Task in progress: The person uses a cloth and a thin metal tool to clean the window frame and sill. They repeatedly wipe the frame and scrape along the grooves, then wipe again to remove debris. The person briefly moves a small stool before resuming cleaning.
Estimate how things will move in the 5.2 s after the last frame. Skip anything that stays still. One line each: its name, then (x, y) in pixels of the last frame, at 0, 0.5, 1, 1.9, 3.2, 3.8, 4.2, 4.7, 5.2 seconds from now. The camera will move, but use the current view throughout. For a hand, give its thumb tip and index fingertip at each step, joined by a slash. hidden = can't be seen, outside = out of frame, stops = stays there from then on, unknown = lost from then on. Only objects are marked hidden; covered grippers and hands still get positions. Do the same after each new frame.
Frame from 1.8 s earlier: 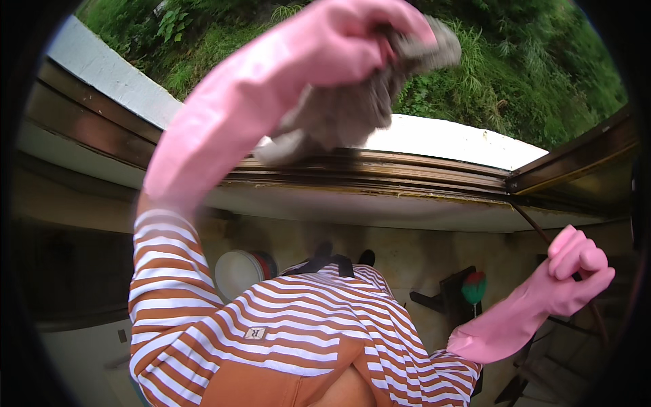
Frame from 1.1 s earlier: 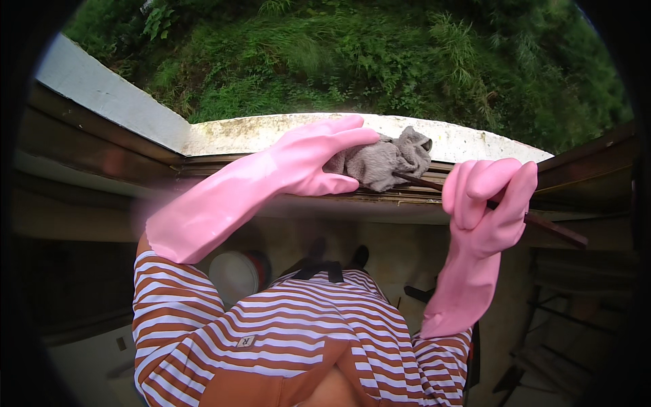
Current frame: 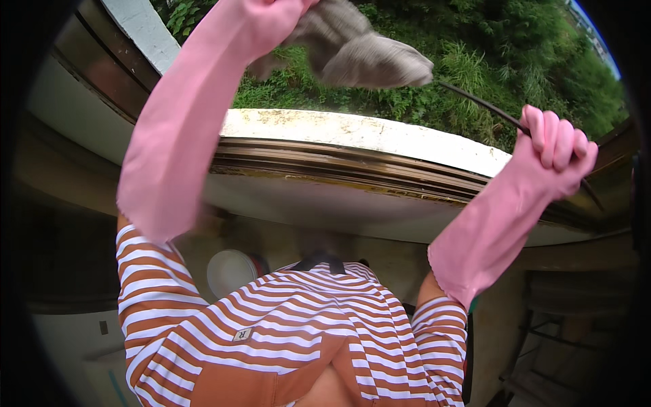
grey cleaning cloth: (351, 51) (321, 134) (367, 110) (259, 121) (457, 194) (480, 92) (410, 137) (540, 322) (489, 336)
thin dark stick tool: (514, 122) (500, 188) (502, 210) (498, 179) (521, 283) (533, 305) (526, 290) (519, 332) (507, 373)
left hand: outside (301, 152)/(332, 138) (403, 173)/(402, 173) (250, 152)/(255, 151) (445, 176)/(450, 186) (480, 46)/(482, 27) (463, 180)/(470, 172) (532, 334)/(553, 318) (577, 175)/(585, 137)
right hand: (585, 138)/(573, 166) (570, 182)/(549, 211) (565, 209)/(546, 236) (547, 163)/(537, 190) (562, 291)/(554, 306) (564, 321)/(555, 335) (565, 302)/(562, 311) (503, 317)/(531, 300) (487, 357)/(510, 336)

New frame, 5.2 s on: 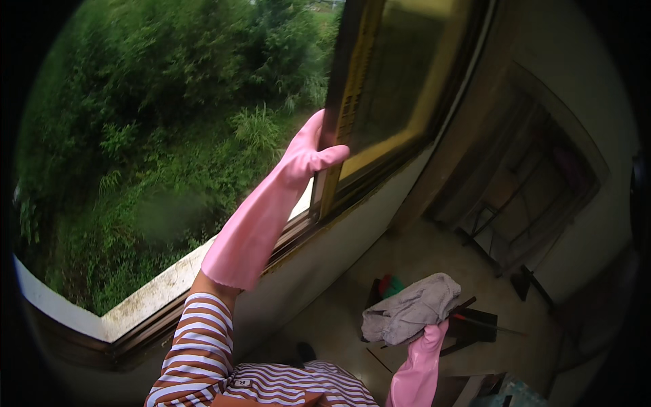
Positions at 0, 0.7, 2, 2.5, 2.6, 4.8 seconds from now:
grey cleaning cloth: (412, 309) (419, 310) (423, 303) (424, 298) (426, 296) (399, 339)
thin dark stick tool: (463, 306) (466, 307) (462, 297) hidden hidden (378, 208)
sliding window with yellow-taped brown frame: (397, 81) (367, 128) (235, 217) (355, 300) stops
left hand: (341, 153)/(332, 114) (321, 158)/(305, 135) (346, 244)/(365, 228) (278, 275)/(277, 280) (277, 276)/(276, 284) (417, 335)/(401, 353)
right hand: (429, 321)/(432, 288) (435, 312)/(435, 291) (442, 309)/(433, 286) (445, 306)/(439, 283) (447, 304)/(442, 282) (371, 193)/(361, 215)

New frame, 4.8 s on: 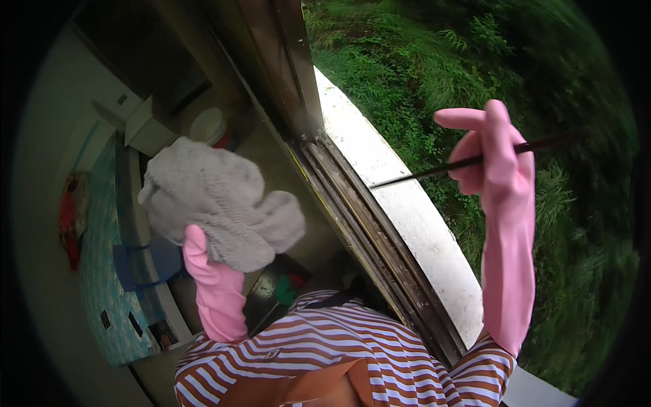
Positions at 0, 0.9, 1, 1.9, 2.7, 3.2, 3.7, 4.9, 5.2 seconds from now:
grey cleaning cloth: (216, 203) (213, 240) (213, 240) (222, 244) outside (336, 158) (184, 182) (214, 207) (218, 202)
thin dark stick tool: (470, 162) (429, 142) (427, 144) (421, 136) (484, 108) (506, 157) (394, 159) (380, 131) (370, 126)
left hand: (200, 224)/(198, 199) (186, 258)/(191, 227) (188, 257)/(192, 227) (204, 260)/(196, 228) (289, 22)/outside (302, 174)/(325, 148) (177, 207)/(159, 182) (206, 225)/(188, 198) (210, 223)/(194, 197)
right hand: (491, 96)/(446, 124) (385, 116)/(380, 145) (382, 118)/(378, 146) (379, 110)/(372, 138) (495, 72)/(459, 92) (512, 119)/(478, 140) (356, 139)/(357, 160) (320, 122)/(337, 141) (312, 116)/(330, 131)

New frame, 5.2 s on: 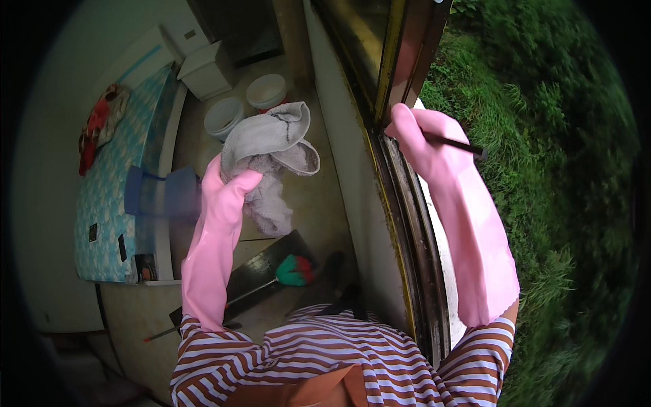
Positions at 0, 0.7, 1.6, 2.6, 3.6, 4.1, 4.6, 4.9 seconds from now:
grey cleaning cloth: (267, 158) (269, 160) (276, 161) (274, 163) (275, 159) (350, 158) (420, 158) (392, 180)
thin dark stick tool: (439, 140) (458, 154) (434, 188) (453, 162) (453, 164) (527, 202) (498, 210) (505, 222)
left hand: (255, 173)/(244, 144) (257, 173)/(251, 144) (264, 175)/(260, 144) (263, 178)/(259, 149) (263, 173)/(258, 143) (338, 118)/(361, 110) (374, 173)/(417, 88) (346, 151)/(382, 119)
right hand: (395, 111)/(400, 132) (421, 122)/(417, 152) (405, 153)/(398, 171) (432, 128)/(416, 153) (427, 132)/(414, 163) (540, 158)/(491, 181) (512, 188)/(497, 196) (531, 199)/(514, 222)

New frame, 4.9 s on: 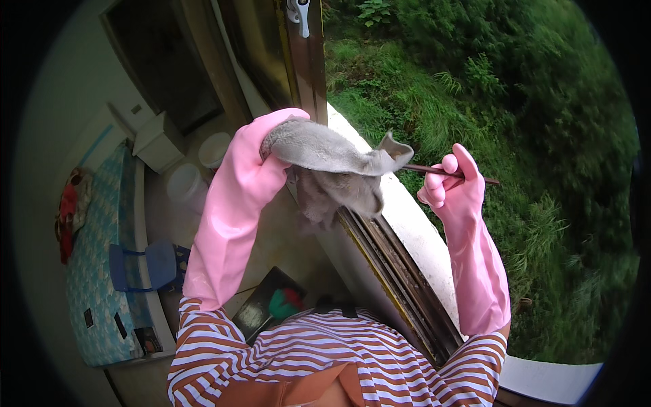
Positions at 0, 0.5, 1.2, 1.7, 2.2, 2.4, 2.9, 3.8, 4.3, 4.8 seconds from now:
grey cleaning cloth: (334, 165) (281, 131) (328, 133) (340, 195) (368, 227) (347, 208) (347, 208) (368, 224) (367, 218) (344, 198)
thin dark stick tool: (442, 172) (414, 176) (487, 244) (419, 200) (435, 239) (384, 220) (398, 199) (436, 207) (424, 187) (387, 173)
left hand: (296, 155)/(314, 126) (254, 82)/(280, 41) (279, 128)/(303, 39) (353, 218)/(339, 207) (379, 251)/(380, 220) (352, 218)/(351, 195) (356, 215)/(358, 196) (384, 250)/(386, 234) (370, 239)/(375, 218) (354, 209)/(353, 190)
right hand: (458, 147)/(447, 166) (451, 131)/(410, 170) (497, 249)/(448, 165) (385, 171)/(377, 176) (385, 214)/(383, 217) (349, 188)/(349, 183) (357, 174)/(356, 176) (382, 187)/(379, 199) (370, 165)/(365, 181) (347, 162)/(341, 152)

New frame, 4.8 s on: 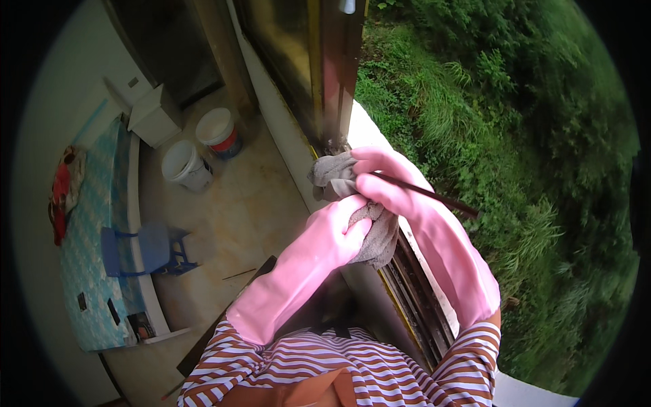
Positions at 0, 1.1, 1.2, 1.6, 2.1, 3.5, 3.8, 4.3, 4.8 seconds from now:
grey cleaning cloth: (358, 207) (351, 172) (353, 170) (355, 167) (349, 170) (369, 181) (368, 194) (377, 210) (391, 219)
thin dark stick tool: (412, 188) (430, 241) (430, 237) (439, 225) (445, 235) (458, 255) (454, 244) (465, 261) (462, 291)
left hand: (368, 221)/(368, 197) (393, 212)/(384, 197) (394, 209)/(386, 193) (393, 213)/(390, 191) (398, 205)/(393, 192) (395, 220)/(390, 203) (394, 230)/(387, 206) (397, 229)/(391, 215) (398, 246)/(399, 229)
right hand: (368, 171)/(359, 156) (405, 233)/(390, 232) (406, 221)/(392, 223) (413, 215)/(399, 222) (419, 223)/(404, 237) (422, 238)/(405, 251) (413, 239)/(398, 245) (413, 244)/(401, 258) (415, 269)/(397, 265)

